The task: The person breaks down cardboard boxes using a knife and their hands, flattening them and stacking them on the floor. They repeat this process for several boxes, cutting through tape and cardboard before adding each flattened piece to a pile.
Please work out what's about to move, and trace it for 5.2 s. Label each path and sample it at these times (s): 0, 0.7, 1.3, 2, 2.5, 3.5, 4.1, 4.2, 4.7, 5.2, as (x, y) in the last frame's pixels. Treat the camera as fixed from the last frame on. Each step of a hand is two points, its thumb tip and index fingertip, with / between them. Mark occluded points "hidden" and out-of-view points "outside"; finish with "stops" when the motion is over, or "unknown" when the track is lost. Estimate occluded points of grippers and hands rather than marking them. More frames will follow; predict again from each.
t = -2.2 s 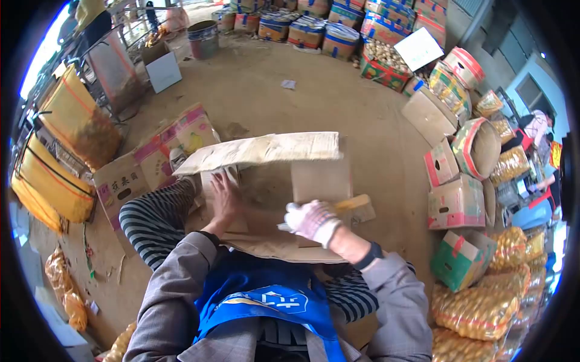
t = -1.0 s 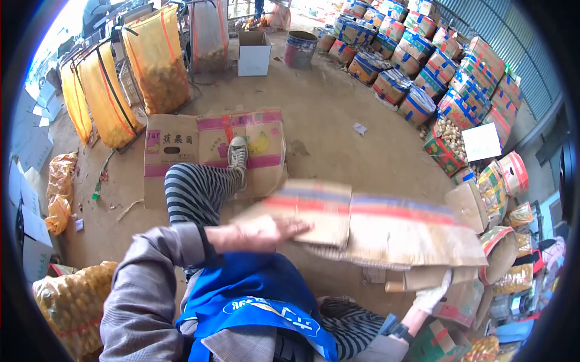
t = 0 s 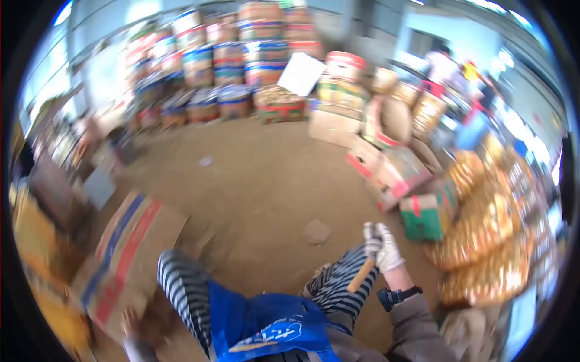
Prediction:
knife with wooden handle: (370, 259) (301, 254) (325, 208) (351, 153) (407, 165) hidden (367, 123) (368, 123) (368, 124) (362, 122)
banana box with blue and red stripes: (127, 262) (156, 244) stops
red-striped box with green characters and banana picture: (344, 66) (344, 66) (344, 66) (344, 66) (344, 66) (349, 64) (342, 76) (344, 77) (339, 77) (320, 72)
green and white box with yellow tape: (343, 94) (343, 94) (343, 94) (343, 94) (343, 94) (351, 101) (348, 121) (351, 122) (349, 124) (334, 126)
left hand: (138, 321)/(131, 309) (134, 303)/(129, 294) unknown
right hand: (383, 224)/(372, 228) (290, 251)/(285, 256) unknown

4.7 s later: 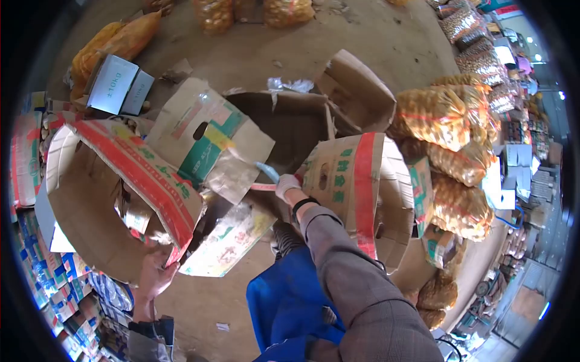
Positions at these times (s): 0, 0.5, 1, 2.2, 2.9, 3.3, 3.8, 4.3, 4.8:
knife with wooden handle: (275, 176) (292, 229) (310, 256) (335, 333) (324, 330) (326, 330) (329, 331) (331, 338) (340, 339)
red-striped box with green characters and banana picture: (125, 199) (165, 300) (191, 335) (279, 321) (297, 303) (290, 309) (292, 316) (299, 320) (309, 321)
green and white box with yellow tape: (208, 145) (219, 207) (233, 236) (228, 280) stops
left hand: (177, 265)/(176, 254) (240, 341)/(235, 336) outside (350, 351)/(347, 348) outside outside (324, 361)/outside (339, 343)/(334, 347) (330, 346)/(323, 351)
right hand: (278, 188)/(281, 186) (303, 239)/(304, 232) (319, 268)/(322, 262) (336, 334)/(332, 327) (325, 330)/(314, 335) (322, 332)/(316, 337) (332, 330)/(324, 336) (335, 337)/(329, 341) (343, 338)/(336, 343)

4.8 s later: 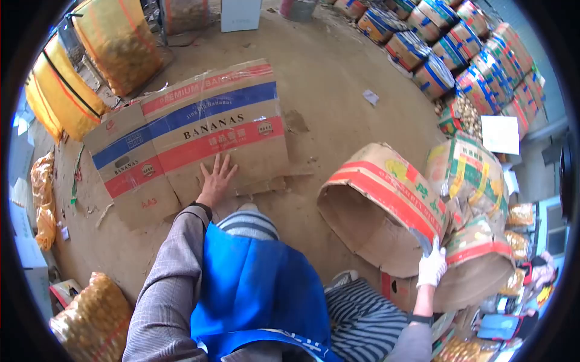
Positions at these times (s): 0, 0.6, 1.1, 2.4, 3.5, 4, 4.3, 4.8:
knife with wooden handle: (426, 249) (418, 244) hidden hidden (367, 251) (362, 232) (363, 225) (376, 244)
red-striped box with green characters and banana picture: (382, 208) (373, 214) (347, 252) (329, 262) (347, 273) (343, 279) (348, 270) (343, 277)
left hand: (225, 187)/(236, 165) (214, 156)/(219, 140) (363, 192)/(367, 166) (281, 239)/(285, 217) (324, 257)/(322, 248) (331, 259)/(340, 257) (362, 236)/(365, 240) (349, 258)/(348, 263)
right hand: (427, 254)/(438, 236) (421, 250)/(430, 232) (350, 312)/(355, 297) (386, 295)/(374, 293) (369, 260)/(370, 253) (348, 226)/(349, 221) (365, 232)/(367, 224) (368, 247)/(364, 242)

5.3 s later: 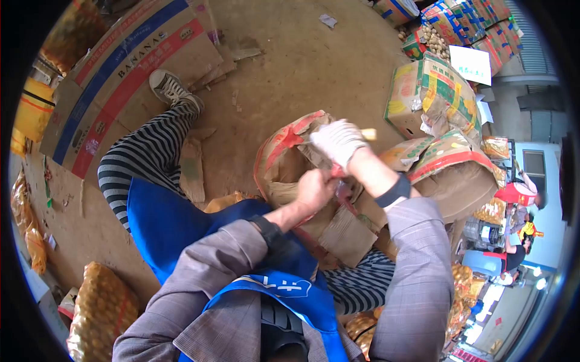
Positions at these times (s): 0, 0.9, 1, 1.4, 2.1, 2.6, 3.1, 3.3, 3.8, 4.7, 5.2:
knife with wooden handle: (344, 138) (331, 180) (328, 180) (370, 179) (355, 230) (360, 222) (341, 219) (311, 223) (337, 214) (302, 180) (310, 201)
red-striped box with green characters and banana picture: (313, 186) (317, 178) (317, 179) (314, 188) (305, 190) (303, 179) (310, 129) (292, 149) (279, 146) (261, 153) (274, 158)
left hand: (335, 181)/(334, 179) (314, 202)/(303, 201) (316, 209)/(312, 208) (292, 229)/(291, 217) (290, 205)/(286, 197) (230, 140)/(222, 108) (190, 131)/(190, 117) (197, 114)/(200, 92) (242, 146)/(253, 120) (217, 126)/(198, 101) (243, 128)/(240, 120)
right hand: (331, 144)/(331, 142) (338, 184)/(339, 182) (334, 185)/(336, 183) (359, 190)/(356, 182) (356, 241)/(360, 231) (355, 230)/(361, 219) (352, 217)/(353, 214) (318, 224)/(316, 222) (334, 225)/(337, 222) (302, 185)/(305, 180) (309, 205)/(314, 200)

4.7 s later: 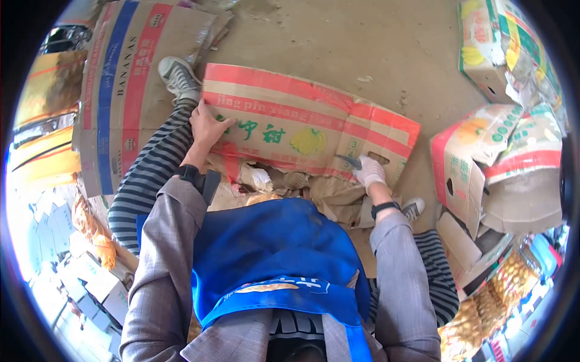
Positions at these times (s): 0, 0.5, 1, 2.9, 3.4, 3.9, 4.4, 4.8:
knife with wooden handle: (355, 164) (367, 190) (462, 206) hidden hidden hidden (446, 215) (409, 200)
red-striped box with green characters and banana picture: (304, 131) (319, 140) (220, 63) (197, 72) stops
worn muddy box with red tape and green print: (524, 172) (524, 172) (524, 172) (544, 188) hidden (533, 277) (317, 134) (315, 121)
open box with red and orange print and handle holes: (464, 163) (464, 163) (464, 163) (484, 181) (486, 170) (488, 159) stops
left hand: (231, 121)/(200, 99) (245, 133)/(244, 117) (83, 91)/(95, 77) (91, 155)/(89, 147) (130, 242)/(232, 74) unknown
right hand: (356, 171)/(360, 163) (364, 196)/(372, 188) (443, 208)/(452, 197) unknown

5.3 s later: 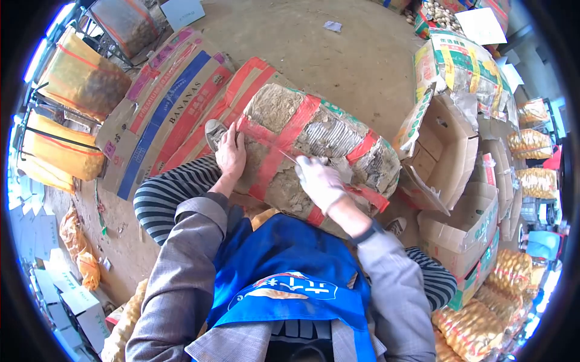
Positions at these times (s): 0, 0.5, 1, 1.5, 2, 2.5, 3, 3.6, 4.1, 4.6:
knife with wooden handle: (299, 164) (376, 195) (373, 165) (366, 145) (347, 137) (294, 114) (359, 196) (358, 155) (331, 73) (368, 185)
worn muddy box with red tape and green print: (313, 158) (312, 163) (323, 160) (310, 158) (300, 155) (311, 156) (317, 163) (299, 165) (289, 164) (299, 166)
left hand: (242, 135)/(232, 123) (244, 133)/(234, 119) (341, 201)/(335, 179) (317, 200)/(302, 190) (294, 199)/(275, 184) (298, 222)/(281, 217) (280, 175)/(278, 163) (259, 180)/(256, 175) (272, 187)/(271, 182) (233, 163)/(235, 162)
right hand: (302, 170)/(305, 166) (375, 187)/(377, 189) (373, 169)/(379, 149) (365, 149)/(375, 129) (340, 136)/(346, 134) (293, 115)/(295, 105) (358, 202)/(356, 196) (358, 169)/(352, 159) (320, 85)/(322, 86) (366, 191)/(366, 184)

